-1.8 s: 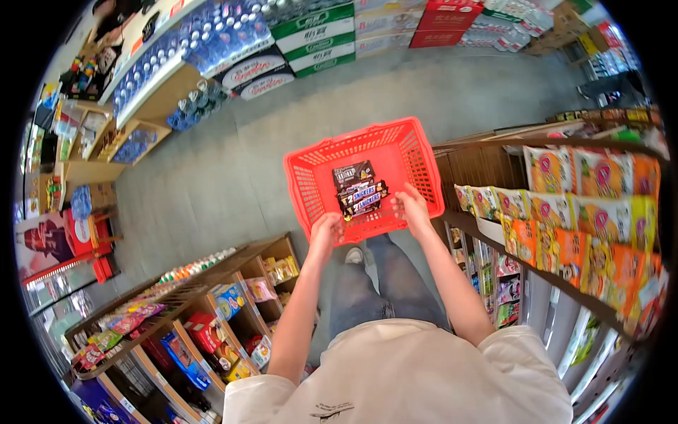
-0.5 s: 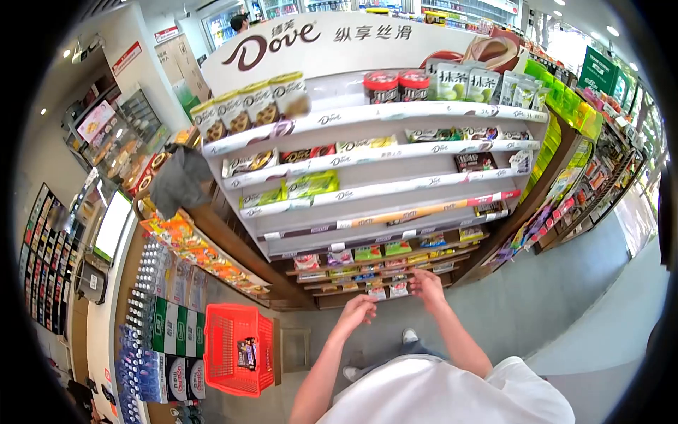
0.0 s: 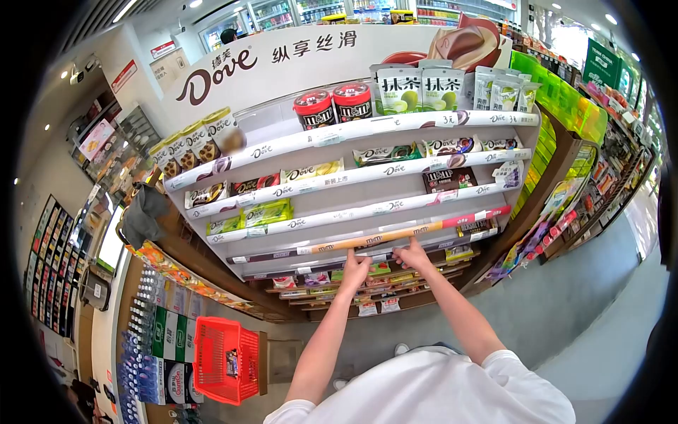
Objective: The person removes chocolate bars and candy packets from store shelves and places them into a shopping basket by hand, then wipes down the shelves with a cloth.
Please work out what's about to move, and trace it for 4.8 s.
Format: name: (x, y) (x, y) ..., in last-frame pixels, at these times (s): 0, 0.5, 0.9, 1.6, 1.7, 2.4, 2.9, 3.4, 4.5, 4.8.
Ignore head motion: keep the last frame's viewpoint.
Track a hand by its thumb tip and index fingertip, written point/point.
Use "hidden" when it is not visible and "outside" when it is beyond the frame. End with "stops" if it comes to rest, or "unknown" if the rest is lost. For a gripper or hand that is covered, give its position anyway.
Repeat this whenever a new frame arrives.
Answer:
Snickers chocolate bar: (380, 252) (380, 248) (387, 259) (259, 346) (246, 356) (211, 375) (232, 367) (245, 365) (236, 368) (236, 368)
left hand: (369, 258)/(352, 244) (360, 260)/(352, 248) (359, 277)/(356, 259) (257, 371)/(253, 357) (246, 379)/(242, 367) (216, 393)/(217, 389) (227, 375)/(230, 373) (235, 378)/(237, 376) (204, 361)/(210, 365) (231, 357)/(236, 363)
right hand: (393, 249)/(405, 234) (391, 259)/(407, 238) (399, 284)/(415, 258) (274, 354)/(275, 325) (261, 362)/(259, 335) (219, 369)/(214, 354) (235, 360)/(240, 358) (249, 356)/(255, 354) (223, 340)/(223, 342) (248, 337)/(246, 338)

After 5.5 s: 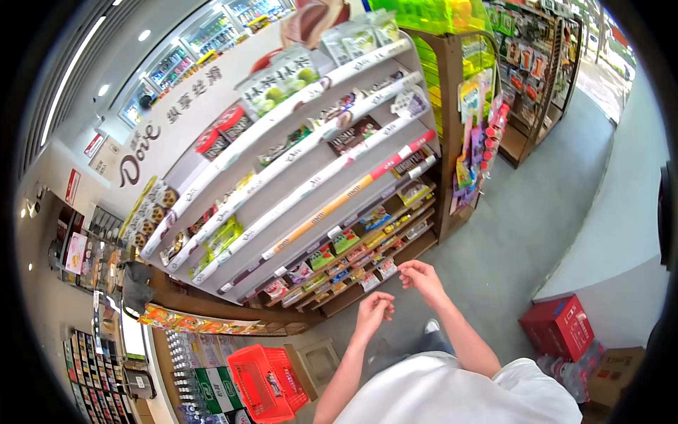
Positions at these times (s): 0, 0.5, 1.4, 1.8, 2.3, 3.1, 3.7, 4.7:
Hershey's chocolate bar: (410, 162) (410, 162) (410, 162) (409, 163) (411, 158) (410, 161) (412, 173) (398, 194)
left hand: (386, 301)/(392, 298) (405, 281)/(407, 280) (414, 188)/(396, 180) (408, 178)/(391, 173) (414, 199)/(413, 202) (393, 171)/(392, 174) (394, 182)/(390, 178) (380, 210)/(377, 208)
right hand: (405, 270)/(399, 269) (430, 256)/(424, 255) (427, 170)/(433, 153) (419, 164)/(420, 156) (460, 198)/(465, 203) (421, 179)/(420, 160) (434, 175)/(433, 164) (419, 186)/(419, 185)

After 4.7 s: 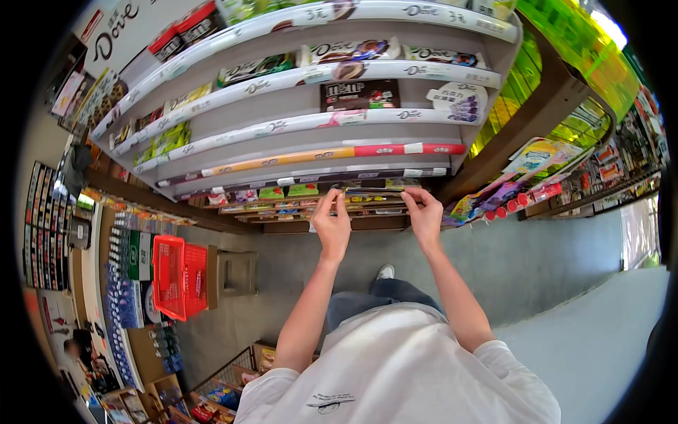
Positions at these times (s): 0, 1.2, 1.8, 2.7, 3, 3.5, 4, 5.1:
Hershey's chocolate bar: (374, 190) (186, 309) (163, 301) (189, 284) stops
left hand: (341, 197)/(339, 192) (182, 323)/(185, 322) (164, 315)/(166, 315) (186, 299)/(189, 299) (174, 299)/(177, 299) (158, 288)/(160, 287) (179, 282)/(181, 278) (66, 177)/(66, 170)
right hand: (404, 197)/(405, 194) (185, 289)/(185, 282) (160, 285)/(159, 281) (187, 268)/(188, 267) (171, 268)/(171, 265) (166, 270)/(169, 264) (186, 261)/(190, 252) (69, 165)/(76, 157)

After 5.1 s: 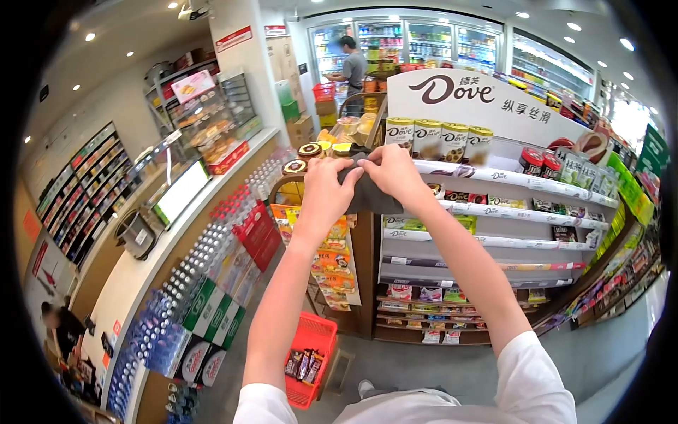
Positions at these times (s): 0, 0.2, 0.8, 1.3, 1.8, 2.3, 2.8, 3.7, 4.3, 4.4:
dark grey cloth: (366, 189) (367, 187) (417, 288) (402, 284) (401, 263) (418, 269) (443, 271) (480, 273) (512, 273) (523, 273)
left hand: (357, 172)/(349, 162) (355, 166)/(350, 162) (408, 310)/(417, 304) (393, 287)/(400, 275) (401, 267)/(397, 254) (418, 273)/(416, 262) (441, 270)/(440, 260) (480, 274)/(479, 264) (515, 272)/(513, 263) (526, 273)/(525, 265)
right hand: (363, 162)/(374, 164) (363, 157)/(367, 157) (421, 314)/(427, 307) (451, 328)/(450, 324) (480, 288)/(494, 267) (476, 288)/(490, 265) (483, 287)/(491, 267) (527, 283)/(538, 266) (566, 276)/(572, 261) (569, 275)/(575, 260)

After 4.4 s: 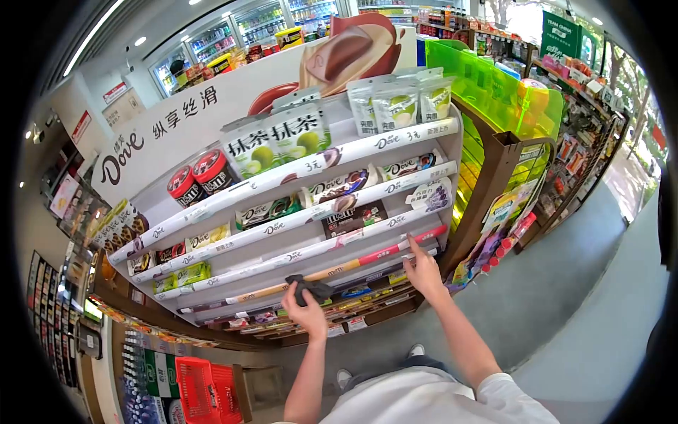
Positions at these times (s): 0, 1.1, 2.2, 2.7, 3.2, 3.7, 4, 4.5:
dark grey cloth: (309, 288) (408, 256) (358, 312) (268, 388) (235, 370) (195, 332) (196, 326) (210, 324)
left hand: (304, 292)/(295, 284) (400, 257)/(392, 248) (354, 314)/(348, 304) (262, 392)/(253, 388) (224, 373)/(228, 363) (197, 339)/(189, 337) (203, 327)/(196, 323) (219, 326)/(211, 323)
right hand: (407, 261)/(411, 234) (424, 269)/(430, 236) (403, 307)/(406, 281) (281, 362)/(274, 338) (264, 345)/(257, 312) (265, 341)/(260, 309) stops

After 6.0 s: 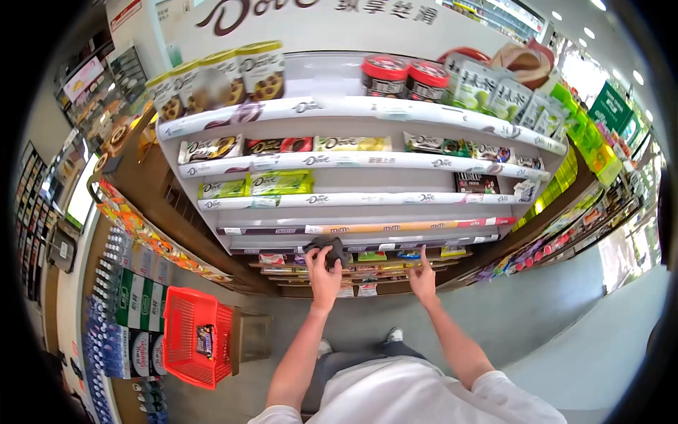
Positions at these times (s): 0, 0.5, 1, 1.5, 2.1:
dark grey cloth: (327, 250) (367, 248) (395, 248) (416, 249) (414, 248)
left hand: (339, 262)/(332, 248) (374, 259)/(369, 247) (408, 260)/(397, 247) (428, 259)/(419, 247) (421, 255)/(412, 242)
right hand: (413, 269)/(426, 245) (457, 261)/(463, 241) (456, 269)/(462, 242) (463, 267)/(465, 240) (484, 265)/(493, 239)

